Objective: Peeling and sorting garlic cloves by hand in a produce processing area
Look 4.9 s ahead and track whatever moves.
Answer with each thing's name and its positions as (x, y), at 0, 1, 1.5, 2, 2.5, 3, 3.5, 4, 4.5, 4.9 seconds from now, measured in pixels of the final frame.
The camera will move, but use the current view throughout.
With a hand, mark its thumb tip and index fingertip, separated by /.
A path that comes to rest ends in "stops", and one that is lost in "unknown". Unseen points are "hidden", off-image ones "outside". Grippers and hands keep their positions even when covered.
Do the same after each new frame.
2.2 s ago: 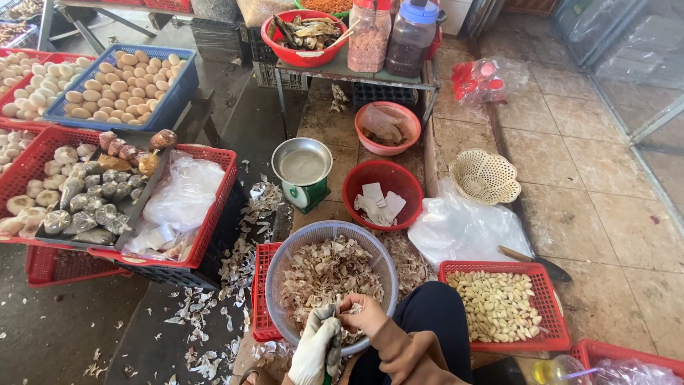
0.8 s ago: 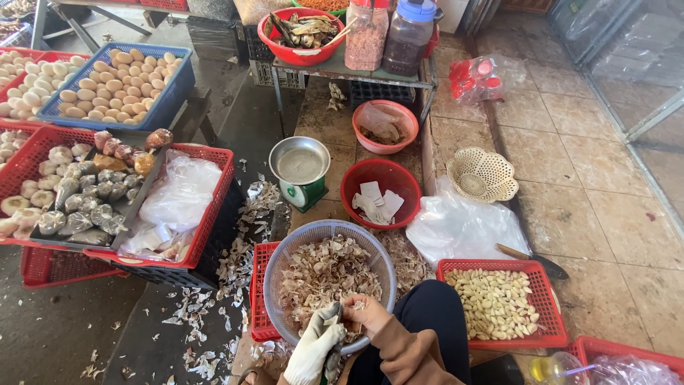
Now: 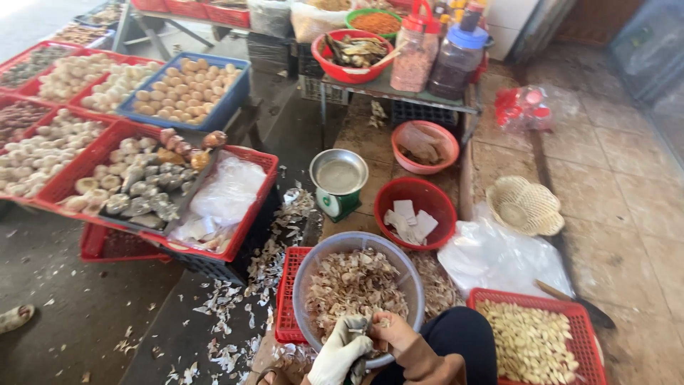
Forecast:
small green-handled knife: (361, 353) (368, 337) (367, 338) (362, 339) (360, 340) (359, 345) (348, 348) (354, 351) (362, 348) (360, 344)
handful of garlic cloves: (375, 324) (380, 322) (382, 322) (376, 320) (374, 319) (377, 319) (385, 317) (416, 319) (381, 320) (379, 323)
left hand: (363, 343)/(365, 325) (359, 356)/(371, 324) (362, 351)/(372, 325) (362, 342)/(365, 317) (360, 339)/(360, 317) (361, 343)/(363, 315) (344, 324)/(347, 306) (357, 330)/(355, 309) (366, 345)/(363, 312) (366, 345)/(362, 321)
right hand: (369, 327)/(372, 327) (374, 325)/(367, 320) (376, 326)/(371, 322) (372, 324)/(367, 315) (370, 323)/(368, 316) (365, 323)/(367, 313) (384, 312)/(383, 305) (435, 305)/(421, 305) (385, 323)/(382, 313) (375, 326)/(380, 318)

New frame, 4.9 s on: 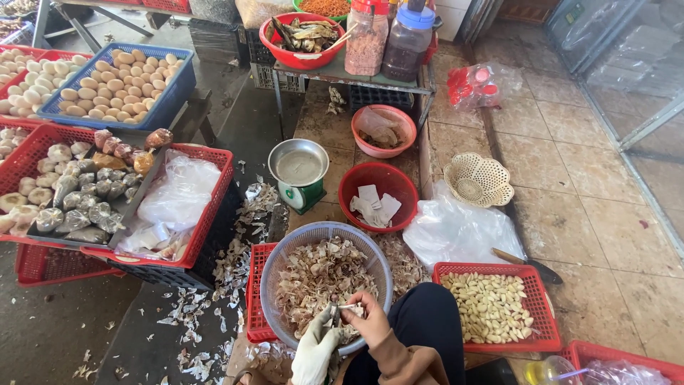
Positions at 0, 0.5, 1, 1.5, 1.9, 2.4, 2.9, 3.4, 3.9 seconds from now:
small green-handled knife: (330, 334) (327, 339) (311, 340) (325, 340) (332, 332) (330, 337) (317, 339) (329, 339) (328, 339)
handful of garlic cloves: (347, 310) (344, 306) (356, 299) (345, 308) stops
left hand: (336, 334)/(331, 311) (326, 322)/(325, 316) (307, 313)/(312, 297) (329, 322)/(330, 316) (337, 337)/(335, 305) (328, 330)/(332, 307) (319, 321)/(310, 297) (331, 325)/(331, 301) (331, 327)/(330, 304)
right hand: (343, 314)/(348, 306) (340, 306)/(337, 302) (356, 296)/(348, 294) (342, 311)/(338, 314) (345, 306)/(342, 305) (346, 302)/(342, 300) (347, 308)/(343, 298) (342, 314)/(343, 297) (343, 318)/(342, 300)

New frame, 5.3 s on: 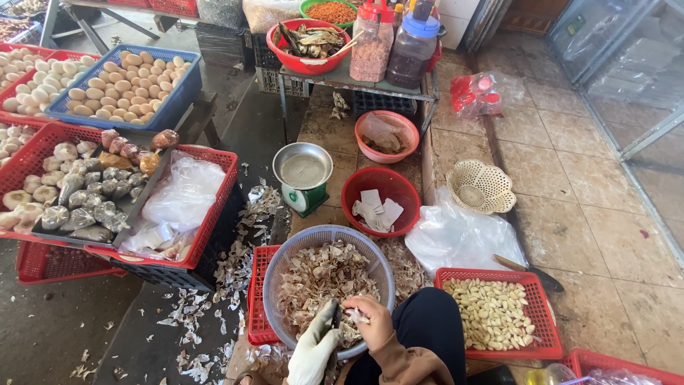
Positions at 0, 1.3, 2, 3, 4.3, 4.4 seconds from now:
small green-handled knife: (333, 334) (335, 337) (325, 340) (332, 333) (317, 344) (323, 344)
left hand: (336, 335)/(332, 305) (336, 336)/(333, 301) (326, 323)/(325, 302) (336, 336)/(332, 304) (316, 316)/(320, 315) (326, 321)/(327, 320)
right hand: (350, 315)/(344, 305) (350, 308)/(346, 299) (342, 315)/(335, 292) (347, 306)/(342, 303) (348, 299)/(343, 304) (340, 314)/(334, 309)

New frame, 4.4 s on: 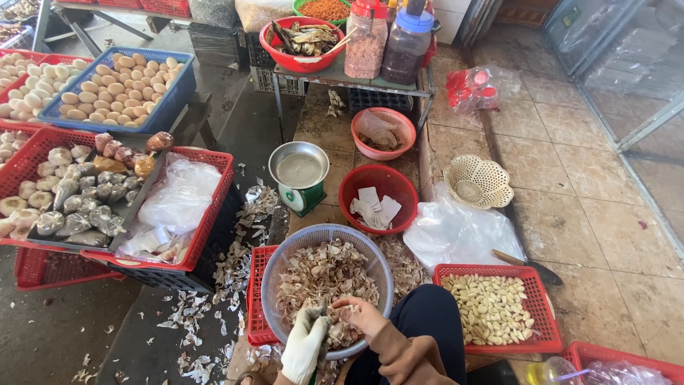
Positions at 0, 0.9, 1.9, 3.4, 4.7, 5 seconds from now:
small green-handled knife: (322, 342) (335, 330) (333, 333) (326, 336) (338, 331) (318, 337)
left hand: (324, 319)/(326, 318) (336, 331)/(333, 302) (334, 325)/(333, 302) (329, 323)/(331, 304) (339, 336)/(335, 301) (320, 323)/(310, 295)
right hand: (338, 312)/(332, 307) (343, 306)/(339, 295) (343, 306)/(339, 296) (339, 315)/(338, 301) (356, 297)/(350, 292) (350, 303)/(344, 299)

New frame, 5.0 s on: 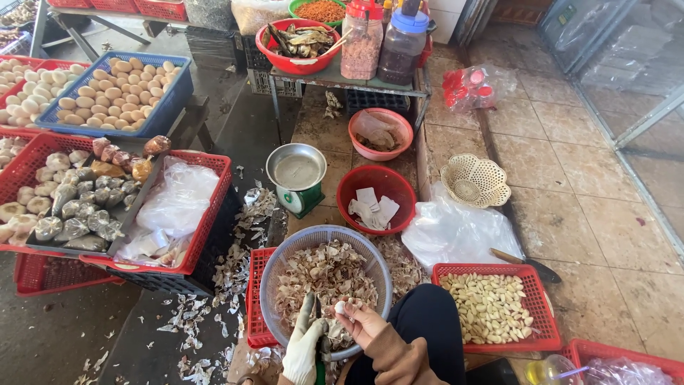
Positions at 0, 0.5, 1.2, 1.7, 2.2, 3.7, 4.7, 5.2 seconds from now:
small green-handled knife: (318, 340) (337, 333) (329, 335) (318, 338) (311, 343) (324, 340) (335, 336) (329, 343)
left hand: (320, 326)/(311, 298) (336, 337)/(333, 305) (331, 324)/(330, 310) (311, 310)/(315, 328) (306, 311)/(305, 309) (327, 324)/(329, 317) (335, 333)/(338, 307) (330, 325)/(336, 303)
right hand: (350, 305)/(344, 302) (347, 306)/(345, 309) (338, 311)/(338, 312) (334, 307)/(334, 314) (344, 294)/(347, 275) (335, 314)/(337, 307) (343, 308)/(340, 299) (339, 310)/(334, 299)

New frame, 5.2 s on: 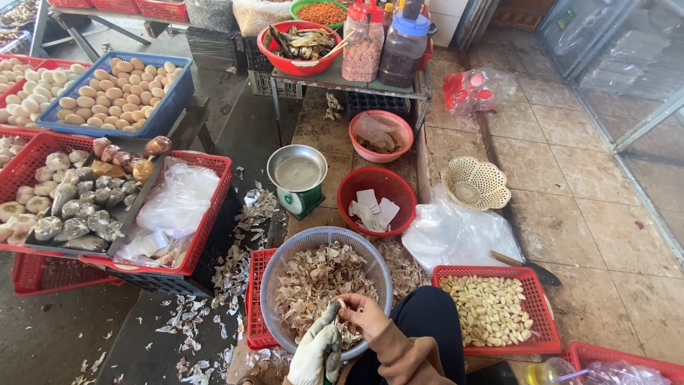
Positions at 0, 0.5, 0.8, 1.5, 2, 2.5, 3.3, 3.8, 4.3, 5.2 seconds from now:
small green-handled knife: (330, 344) (322, 345) (330, 341) (336, 332) (322, 343) (337, 335) (326, 340) (330, 337) (355, 322) (338, 326)
handful of garlic cloves: (343, 306) (347, 306) (346, 308) (348, 309) (353, 306) (347, 309) (351, 315) (373, 310) (361, 301) (352, 308)
left hand: (331, 326)/(337, 304) (327, 324)/(316, 298) (334, 329)/(332, 306) (340, 335)/(336, 307) (325, 322)/(320, 300) (340, 333)/(337, 309) (329, 322)/(321, 298) (333, 320)/(323, 291) (351, 336)/(358, 300) (339, 329)/(344, 302)
right hand: (340, 311)/(334, 300) (346, 311)/(343, 300) (342, 313)/(342, 303) (343, 318)/(343, 305) (354, 308)/(350, 296) (350, 311)/(344, 302) (354, 314)/(346, 306) (377, 315)/(376, 296) (364, 302)/(356, 286) (352, 301)/(347, 294)

